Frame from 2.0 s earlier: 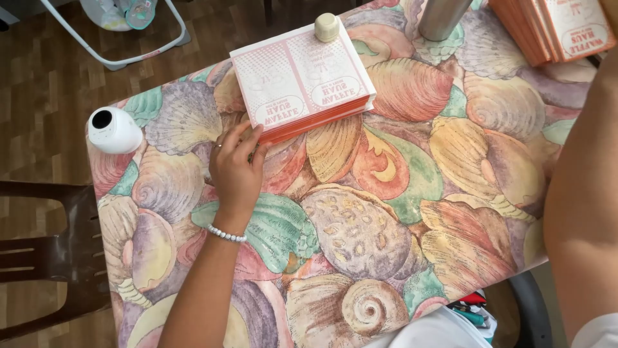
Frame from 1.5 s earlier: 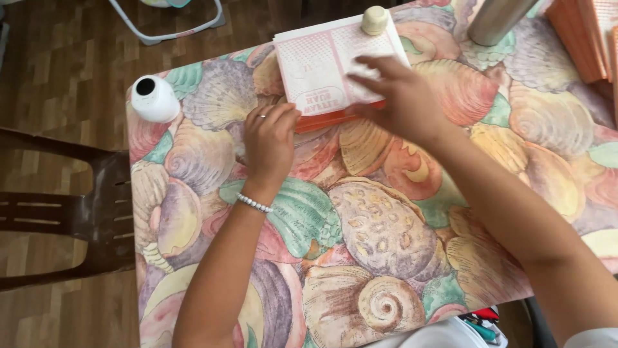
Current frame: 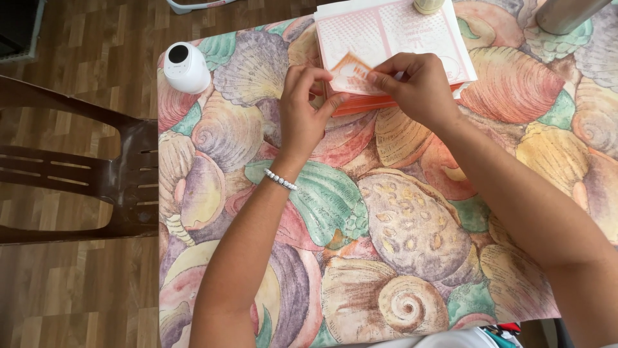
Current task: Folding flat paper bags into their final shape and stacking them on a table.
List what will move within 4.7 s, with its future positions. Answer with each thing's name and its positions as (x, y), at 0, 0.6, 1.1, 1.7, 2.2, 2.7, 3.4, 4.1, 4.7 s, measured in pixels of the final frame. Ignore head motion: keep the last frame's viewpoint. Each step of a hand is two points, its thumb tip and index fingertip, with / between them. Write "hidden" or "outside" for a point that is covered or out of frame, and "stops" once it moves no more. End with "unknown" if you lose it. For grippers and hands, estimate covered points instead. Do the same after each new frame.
bunch of white and orange Waffle Haus paper bag sheets: (391, 45) (392, 46) (391, 46) (392, 47) (392, 49) (394, 46) (376, 78) (381, 92) (407, 97)
small cream round paperweight: (428, 5) (428, 5) hidden hidden hidden hidden (410, 22) (439, 5) (439, 5)
left hand: (348, 93)/(333, 80) (344, 90)/(337, 81) (342, 90)/(337, 89) (340, 93)/(337, 79) (339, 87)/(337, 73) (345, 94)/(347, 86) (316, 52)/(306, 88) (332, 87)/(328, 74) (353, 107)/(341, 80)
right hand: (369, 75)/(371, 77) (363, 94)/(360, 87) (370, 77)/(379, 85) (365, 88)/(367, 86) (364, 87)/(369, 86) (375, 76)/(380, 42) (404, 21)/(407, 12) (509, 97)/(478, 16) (500, 109)/(484, 86)

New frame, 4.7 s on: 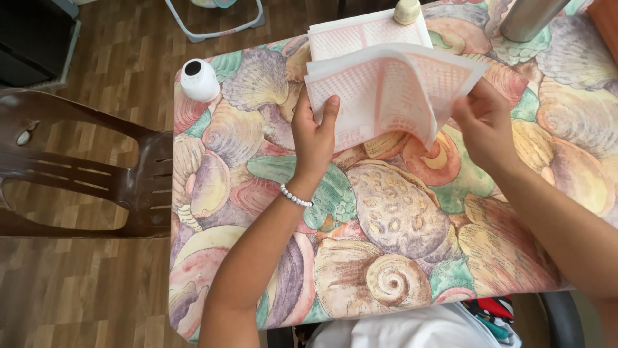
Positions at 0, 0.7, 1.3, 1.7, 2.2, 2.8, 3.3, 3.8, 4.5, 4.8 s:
bunch of white and orange Waffle Haus paper bag sheets: (388, 97) (393, 99) (397, 102) (399, 100) (402, 101) (402, 102) (396, 109) (419, 192) (414, 188) (412, 186)
left hand: (334, 96)/(324, 77) (336, 100)/(331, 85) (331, 107)/(335, 102) (334, 111)/(338, 107) (335, 114)/(339, 109) (337, 115)/(334, 96) (344, 126)/(346, 123) (342, 147)/(342, 136) (353, 153)/(353, 154) (351, 152)/(352, 155)
right hand: (457, 96)/(443, 78) (441, 104)/(456, 73) (436, 109)/(450, 88) (436, 108)/(448, 95) (439, 106)/(447, 99) (431, 113)/(500, 39) (385, 75)/(395, 87) (389, 142)/(387, 139) (384, 148)/(380, 142) (386, 147)/(383, 142)

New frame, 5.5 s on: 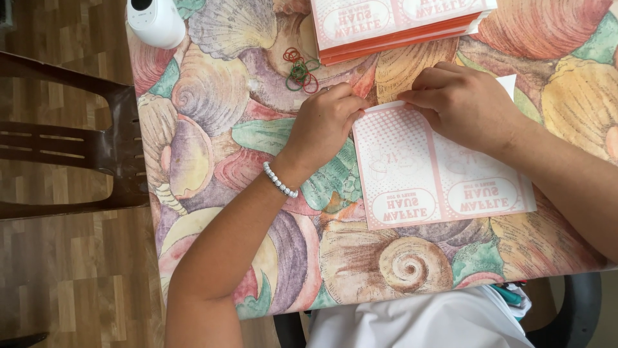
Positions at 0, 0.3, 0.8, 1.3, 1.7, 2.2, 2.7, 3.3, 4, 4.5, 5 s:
bunch of white and orange Waffle Haus paper bag sheets: (436, 157) (435, 151) (436, 84) (427, 63) (427, 64) (409, 69) (416, 75) (428, 173) stops
left hand: (362, 111)/(368, 105) (375, 110)/(362, 84) (352, 94)/(354, 94) (338, 83)/(334, 55) (336, 84)/(336, 58) (334, 85)/(339, 72) (336, 88)/(340, 70) (339, 123)/(333, 103) (346, 124)/(351, 123) (351, 125)/(359, 124) (351, 121)/(344, 141)
right hand: (419, 100)/(401, 99) (418, 87)/(413, 88) (505, 76)/outside (476, 76)/(487, 55) (476, 72)/(490, 53) (397, 75)/outside (400, 29)/(430, 29) (396, 112)/(397, 111) (392, 115)/(389, 110) (401, 118)/(402, 121) (408, 127)/(389, 122)

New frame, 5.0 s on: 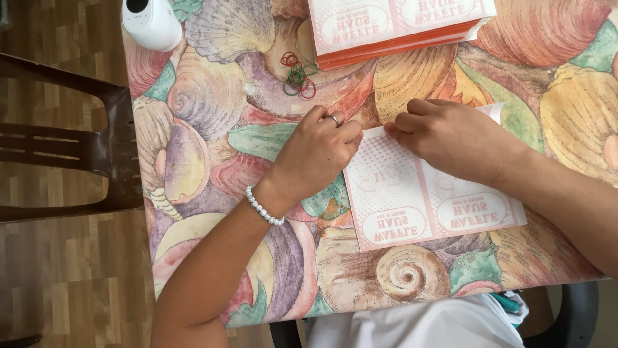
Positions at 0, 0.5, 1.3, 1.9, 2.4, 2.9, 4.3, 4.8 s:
left hand: (352, 129)/(344, 148) (349, 131)/(342, 154) (360, 158)/(372, 133) (357, 154)/(382, 127) (366, 151)/(392, 123) (373, 150)/(403, 123) (399, 147)/(423, 115) (369, 150)/(388, 125)
right hand: (409, 134)/(390, 129) (412, 134)/(376, 129) (406, 134)/(409, 136) (451, 124)/(439, 125) (473, 120)/(465, 122) (474, 123)/(469, 121) (458, 126)/(442, 109) (465, 127)/(457, 121)

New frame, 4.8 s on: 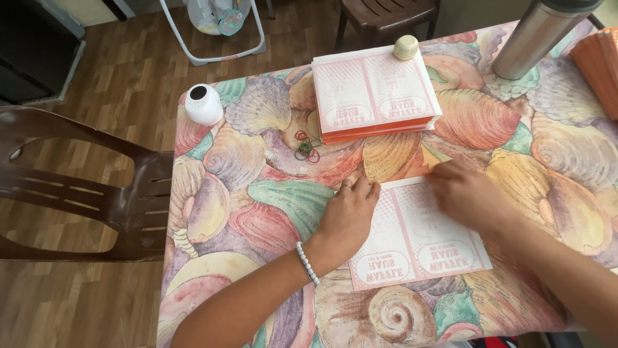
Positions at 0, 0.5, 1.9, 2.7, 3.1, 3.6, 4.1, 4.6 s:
bunch of white and orange Waffle Haus paper bag sheets: (408, 232) (409, 230) (437, 163) (412, 235) stops
left hand: (361, 205)/(375, 186) (388, 203)/(383, 189) (394, 175)/(392, 182) (363, 209)/(357, 189) stops
right hand: (434, 191)/(428, 187) (450, 185)/(449, 186) (393, 119)/(393, 123) (363, 179)/(359, 174) (362, 181)/(359, 175) (374, 186)/(373, 188) (375, 191)/(381, 194) (376, 190)/(381, 193)

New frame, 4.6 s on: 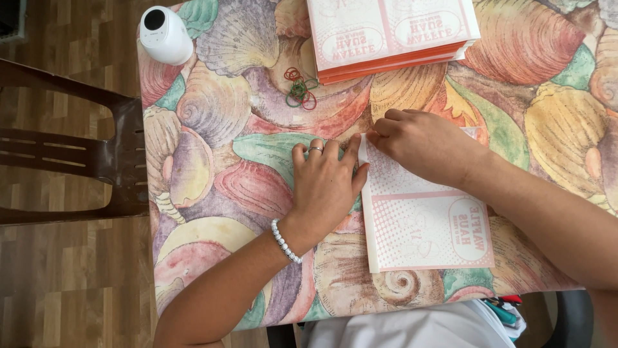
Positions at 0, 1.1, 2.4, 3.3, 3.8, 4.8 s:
bunch of white and orange Waffle Haus paper bag sheets: (426, 197) (426, 199) (427, 198) (427, 197) (427, 195) (464, 119)
left hand: (368, 164)/(358, 136) (371, 167)/(380, 132) (375, 154)/(400, 133) (392, 155)/(418, 131) (369, 142)/(376, 141) (391, 127)/(398, 111)
right hand: (383, 142)/(390, 145) (456, 140)/(428, 133) (470, 138)/(452, 137) (485, 127)/(470, 126) (471, 128)/(460, 137) (491, 110)/(497, 89)

